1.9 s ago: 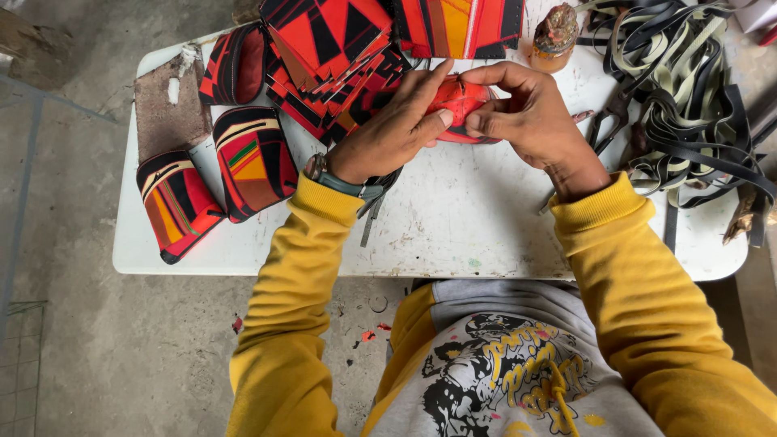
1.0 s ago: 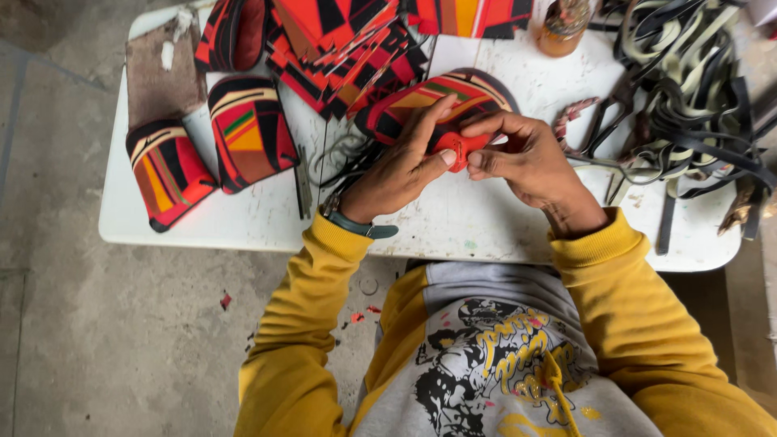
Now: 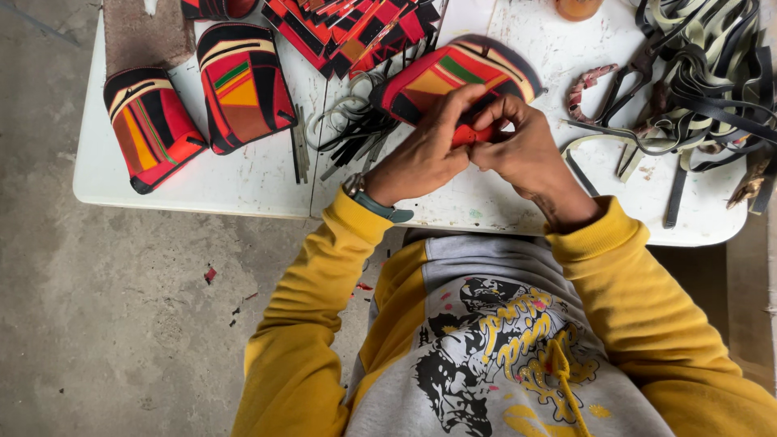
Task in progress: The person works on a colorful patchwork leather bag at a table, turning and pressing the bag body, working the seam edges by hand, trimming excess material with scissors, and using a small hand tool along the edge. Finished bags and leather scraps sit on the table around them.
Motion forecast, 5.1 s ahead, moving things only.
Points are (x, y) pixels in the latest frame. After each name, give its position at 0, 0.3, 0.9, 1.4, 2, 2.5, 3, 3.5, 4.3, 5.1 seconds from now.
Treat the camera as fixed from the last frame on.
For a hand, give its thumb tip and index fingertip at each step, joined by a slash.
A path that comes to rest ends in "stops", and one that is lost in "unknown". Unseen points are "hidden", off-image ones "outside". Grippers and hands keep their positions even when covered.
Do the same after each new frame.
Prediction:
red patchwork leather bag: (454, 87) (468, 90) (471, 89) (468, 107) (475, 120) (542, 55) (512, 82) (538, 52) (517, 66) (517, 66)
left hand: (467, 153)/(480, 86) (468, 159)/(481, 102) (470, 164)/(488, 106) (461, 167)/(466, 104) (490, 151)/(480, 86) (552, 98)/outside (453, 16)/outside (380, 54)/(344, 11) (559, 185)/(581, 165) (576, 176)/(576, 173)
right hand: (473, 153)/(478, 129) (490, 163)/(493, 132) (470, 159)/(478, 131) (500, 164)/(498, 136) (520, 141)/(528, 97) (554, 61)/(574, 17) (605, 25)/(584, 5) (576, 57)/outside (573, 179)/(583, 174) (567, 193)/(583, 185)

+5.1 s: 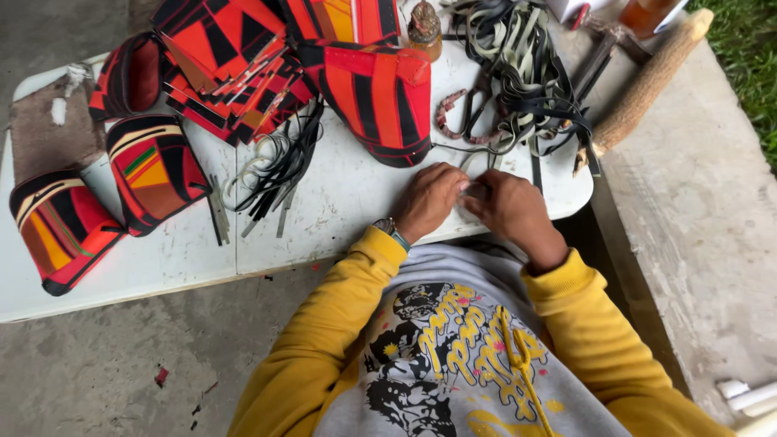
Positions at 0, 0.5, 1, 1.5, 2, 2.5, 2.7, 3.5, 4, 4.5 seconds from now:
red patchwork leather bag: (374, 100) (374, 100) (374, 100) (379, 95) (350, 155) (390, 174) (385, 174) stops
short black leather strip: (467, 189) (481, 194) (546, 179) (512, 149) (510, 165) (476, 176) (462, 186) (462, 189) (462, 191) hidden
left hand: (466, 181)/(465, 178) (469, 193)/(476, 179) (477, 210)/(480, 164) (426, 71)/(398, 28) (393, 169)/(391, 141) (448, 198)/(444, 178) (450, 199)/(449, 175) stops
right hand: (466, 197)/(479, 187) (490, 208)/(506, 221) (562, 176)/(556, 161) (521, 145)/(516, 124) (509, 136)/(495, 138) (486, 189)/(488, 187) (474, 195)/(478, 191) (477, 197)/(475, 198) (473, 198)/(474, 198) (464, 194)/(472, 197)

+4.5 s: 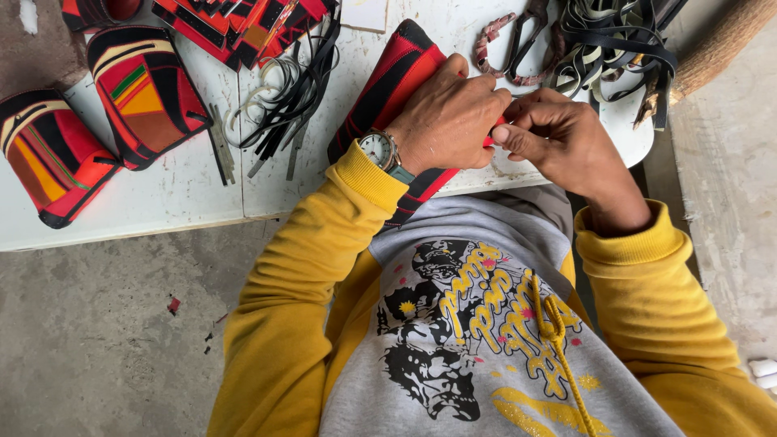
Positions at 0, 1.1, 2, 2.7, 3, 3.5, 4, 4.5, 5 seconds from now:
red patchwork leather bag: (407, 109) (416, 102) (408, 116) (409, 115) (411, 113) (408, 118) (384, 113) (356, 130) (337, 136)
short black leather strip: hidden (493, 105) (551, 100) (498, 101) (500, 102) (497, 110) (444, 145) (409, 166) (384, 177)
left hand: (481, 146)/(490, 112) (463, 115)/(497, 68) (462, 108)/(474, 84) (462, 101)/(481, 72) (466, 104)/(481, 79) (465, 120)/(473, 93) (419, 150)/(425, 118) (387, 178)/(386, 145) (366, 188)/(354, 168)
right hand: (501, 138)/(508, 142) (570, 92)/(587, 51) (591, 94)/(601, 81) (524, 97)/(521, 92) (527, 97)/(524, 91) (522, 100)/(525, 98) (466, 134)/(472, 129) (426, 154)/(432, 145) (399, 163)/(396, 156)

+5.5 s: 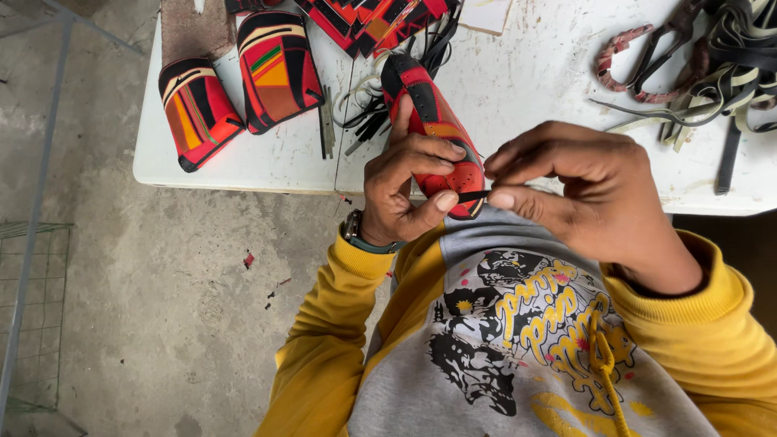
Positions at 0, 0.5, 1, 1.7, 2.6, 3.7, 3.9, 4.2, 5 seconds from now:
red patchwork leather bag: (435, 136) (428, 139) (429, 140) (471, 106) (522, 87) (484, 68) (493, 50) (516, 29) (515, 45)
scissors with wrapped handles: (653, 58) (653, 58) (653, 58) (653, 58) (653, 58) (725, 51) (652, 158) (593, 176) (586, 172)
short black leather strip: (474, 195) (460, 191) (459, 191) (484, 152) (564, 90) (488, 63) (507, 71) (539, 90) (534, 97)
left hand: (451, 191)/(442, 174) (440, 200)/(430, 181) (437, 199)/(428, 182) (495, 157)/(489, 121) (560, 113)/(572, 62) (497, 99)/(484, 13) (510, 88)/(492, 32) (536, 95)/(522, 44) (533, 103)/(523, 48)
right hand: (501, 193)/(505, 181) (485, 179)/(487, 170) (480, 180)/(483, 171) (514, 147)/(518, 99) (645, 81)/(662, 41) (664, 93)/(682, 38) (626, 161)/(630, 139) (578, 203)/(597, 170) (562, 199)/(586, 167)

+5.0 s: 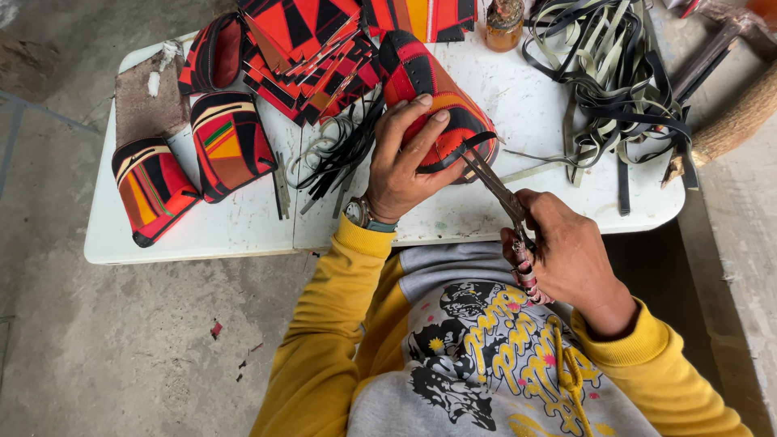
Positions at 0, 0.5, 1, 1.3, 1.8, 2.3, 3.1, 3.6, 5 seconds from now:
red patchwork leather bag: (437, 109) (437, 114) (429, 160) (428, 157) (438, 158) (443, 160) (456, 164) (474, 168) (478, 200)
scissors with wrapped handles: (512, 211) (529, 206) (525, 95) stops
short black leather strip: (461, 149) (446, 157) hidden hidden hidden hidden hidden hidden hidden
left hand: (463, 153)/(443, 112) (463, 156)/(444, 113) (429, 168)/(415, 109) (428, 154)/(407, 94) (448, 162)/(433, 93) (452, 173)/(431, 105) (466, 157)/(446, 89) (455, 136)/(475, 91) (469, 148)/(494, 131)
right hand: (504, 233)/(520, 203) (523, 215)/(526, 200) (522, 106)/(522, 69) (508, 168)/(512, 155) (485, 156)/(490, 147) (509, 122)/(511, 115) (632, 222)/(633, 210) (536, 93)/(492, 75) (508, 142)/(486, 110)

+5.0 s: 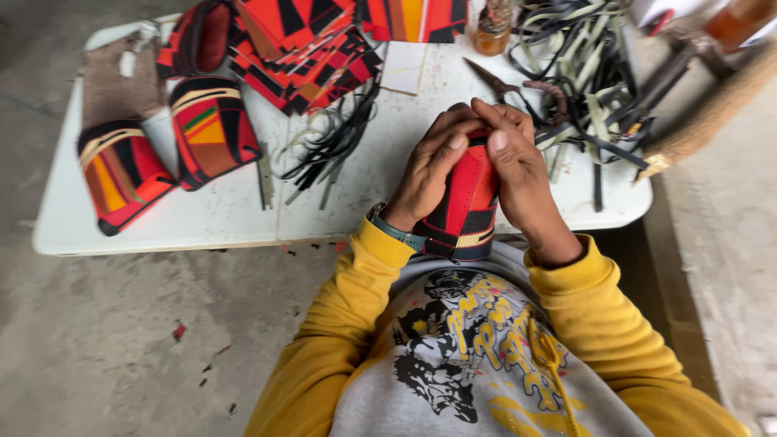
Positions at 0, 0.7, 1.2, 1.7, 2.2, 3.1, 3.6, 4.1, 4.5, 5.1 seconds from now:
red patchwork leather bag: (464, 194) (483, 185) (470, 135) (448, 157) (440, 162) (451, 161) (462, 150) (425, 181) (417, 182) (415, 178)
thin dark leather strip: hidden hidden hidden hidden (350, 148) (530, 125) (557, 207) (504, 207) (511, 214) (495, 204)
left hand: (458, 144)/(481, 129) (519, 154)/(519, 118) (472, 146)/(450, 101) (363, 130)/(353, 130) (362, 117)/(366, 111) (411, 144)/(393, 123) (450, 124)/(477, 80) (489, 234)/(499, 181) (485, 222)/(479, 192) (490, 219)/(480, 188)
right hand: (495, 139)/(474, 109) (533, 131)/(514, 116) (469, 196)/(503, 107) (455, 183)/(415, 163) (423, 158)/(418, 133) (530, 131)/(519, 138) (561, 211)/(550, 206) (509, 218)/(502, 219) (520, 218)/(521, 221) (505, 207)/(500, 210)

